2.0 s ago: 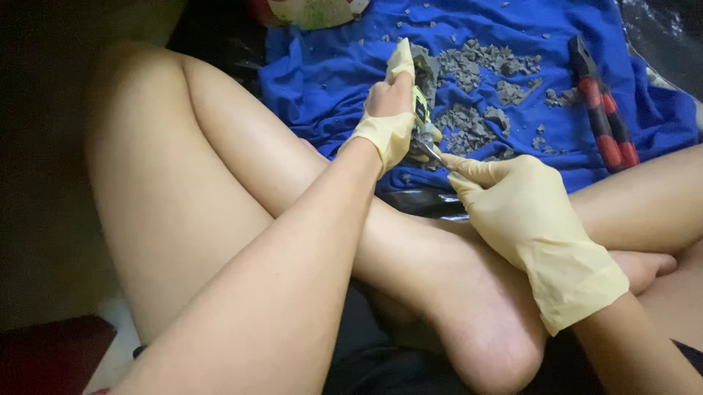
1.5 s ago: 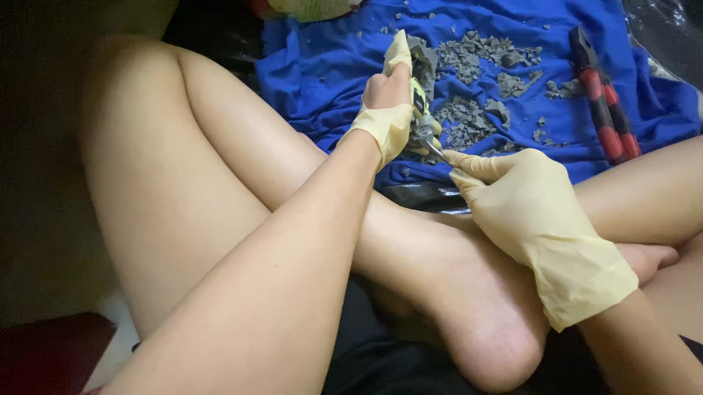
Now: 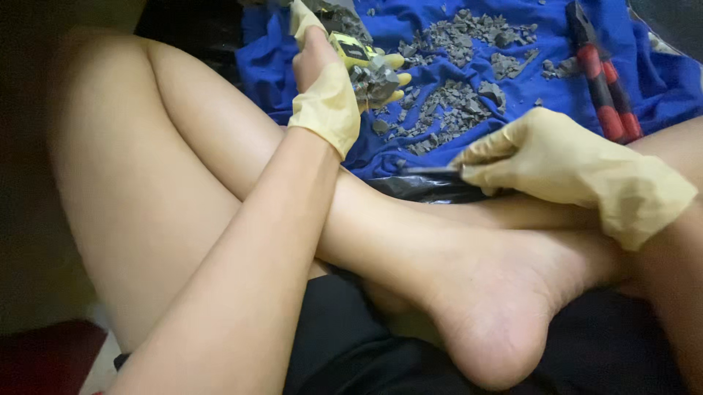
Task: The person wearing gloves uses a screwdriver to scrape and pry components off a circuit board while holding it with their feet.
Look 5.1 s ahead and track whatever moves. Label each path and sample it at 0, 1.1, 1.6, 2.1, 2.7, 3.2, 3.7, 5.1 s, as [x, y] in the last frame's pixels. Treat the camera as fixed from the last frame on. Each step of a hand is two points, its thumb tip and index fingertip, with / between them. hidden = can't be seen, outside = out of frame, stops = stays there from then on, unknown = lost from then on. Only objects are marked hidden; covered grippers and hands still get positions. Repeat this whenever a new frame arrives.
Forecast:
circuit board with gray coating: [354, 50] [361, 52] [363, 51] [365, 50] [361, 48] [365, 59] [371, 61] [365, 71]
screwdriver with amber handle: [461, 171] [543, 108] [559, 118] stops
left hand: [344, 33]/[371, 54] [320, 38]/[343, 52] [321, 38]/[344, 53] [326, 40]/[344, 53] [321, 37]/[343, 47] [317, 37]/[345, 60] [324, 32]/[362, 65] [322, 40]/[354, 68]
right hand: [467, 186]/[458, 174] [523, 126]/[545, 106] [420, 164]/[418, 152] [469, 139]/[444, 121] [455, 185]/[451, 171] [466, 180]/[472, 176] [470, 171]/[476, 167] [412, 166]/[419, 159]

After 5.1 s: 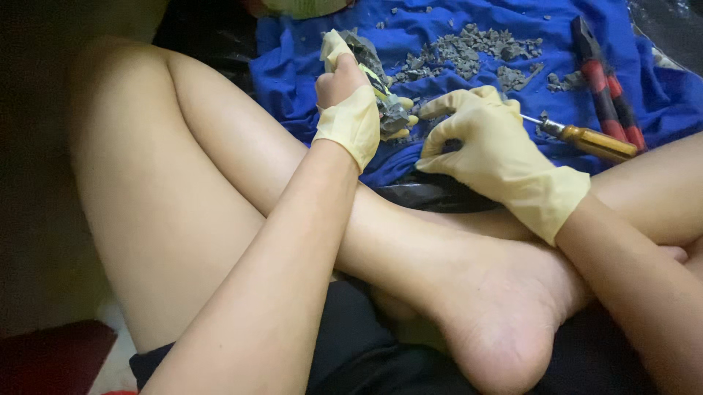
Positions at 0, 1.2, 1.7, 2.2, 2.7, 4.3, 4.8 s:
left hand: [333, 52]/[363, 78] [349, 68]/[359, 87] [349, 74]/[358, 92] [328, 61]/[356, 93] [329, 65]/[357, 92] [320, 68]/[344, 94] [335, 77]/[352, 95]
right hand: [419, 175]/[425, 168] [432, 195]/[434, 177] [419, 180]/[435, 164] [510, 103]/[518, 76] [510, 176]/[499, 165] [482, 186]/[469, 128] unknown

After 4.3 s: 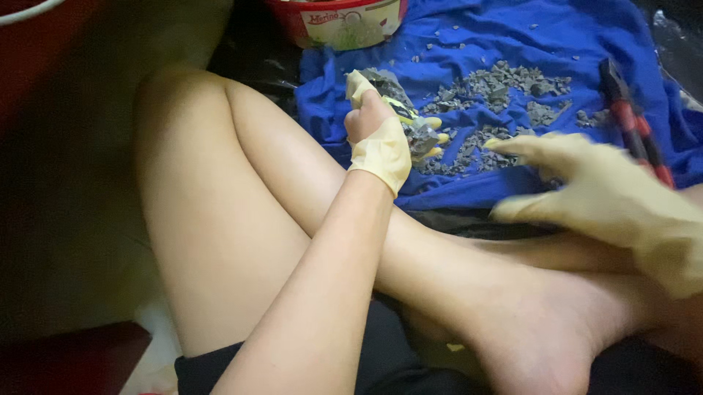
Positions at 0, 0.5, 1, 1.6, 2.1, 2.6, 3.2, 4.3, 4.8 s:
left hand: [358, 94]/[376, 118] [371, 103]/[384, 120] [362, 95]/[379, 118] [355, 89]/[379, 117] [352, 86]/[381, 115] [351, 84]/[379, 112] [357, 86]/[388, 106] [364, 93]/[380, 112] [366, 85]/[384, 109]

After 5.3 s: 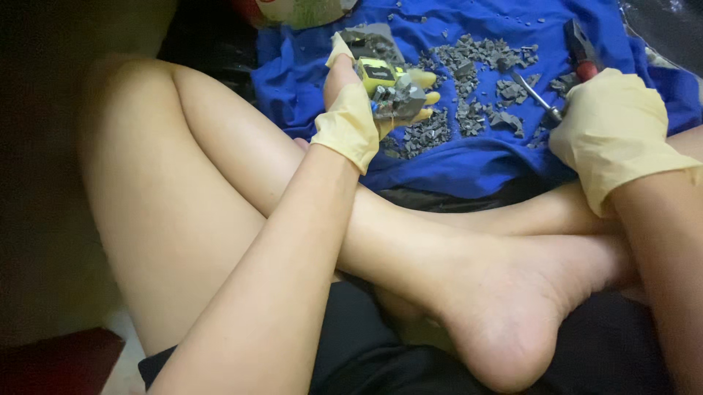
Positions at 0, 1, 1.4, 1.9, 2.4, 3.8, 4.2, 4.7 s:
circuit board with gray coating: [379, 75] [402, 79] [415, 79] [412, 87] [400, 88] [394, 76] [388, 75] [396, 69]
screwdriver with amber handle: [560, 117] [477, 131] [490, 128] [469, 125] [464, 153] [475, 147] [475, 135] [514, 125]
left hand: [336, 33]/[365, 68] [377, 57]/[388, 77] [389, 58]/[398, 80] [392, 60]/[418, 89] [376, 68]/[389, 91] [368, 68]/[380, 91] [359, 71]/[374, 89] [360, 60]/[378, 82]
right hand: [566, 134]/[581, 112] [479, 127]/[480, 145] [494, 125]/[507, 159] [464, 128]/[473, 144] [456, 160]/[458, 151] [451, 162]/[449, 154] [463, 144]/[455, 141] [503, 141]/[485, 139]

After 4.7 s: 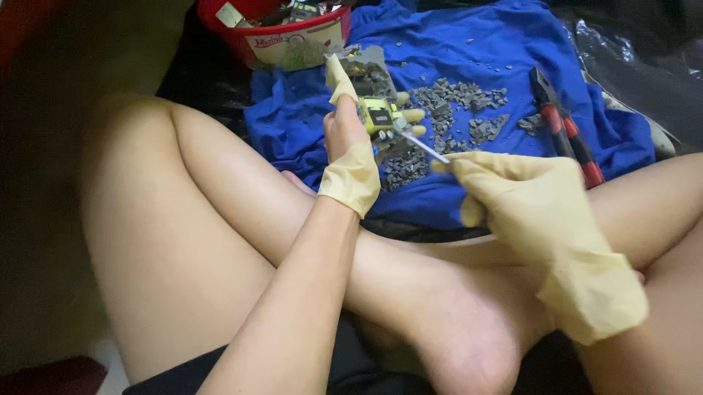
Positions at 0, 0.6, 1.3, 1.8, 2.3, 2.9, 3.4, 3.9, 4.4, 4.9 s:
circuit board with gray coating: [376, 106] [403, 110] [401, 117] [399, 119] [396, 119] [395, 116] [392, 113] [389, 109] [387, 109] [398, 114]
screwdriver with amber handle: [457, 168] [491, 180] [484, 182] [479, 184] [483, 181] [479, 182] [479, 182] [476, 181] [471, 181] [492, 102]
left hand: [343, 99]/[361, 117] [373, 122]/[385, 121] [384, 112]/[381, 133] [378, 113]/[380, 132] [382, 93]/[423, 110] [378, 92]/[422, 111] [366, 114]/[358, 124] [361, 104]/[347, 123] [362, 100]/[370, 118] [374, 93]/[393, 92]
right hand: [466, 174]/[452, 172] [503, 186]/[528, 230] [489, 185]/[502, 221] [476, 183]/[484, 216] [490, 187]/[476, 192] [483, 185]/[505, 225] [484, 182]/[459, 193] [478, 179]/[489, 219] [474, 185]/[460, 187] [433, 144]/[451, 166]

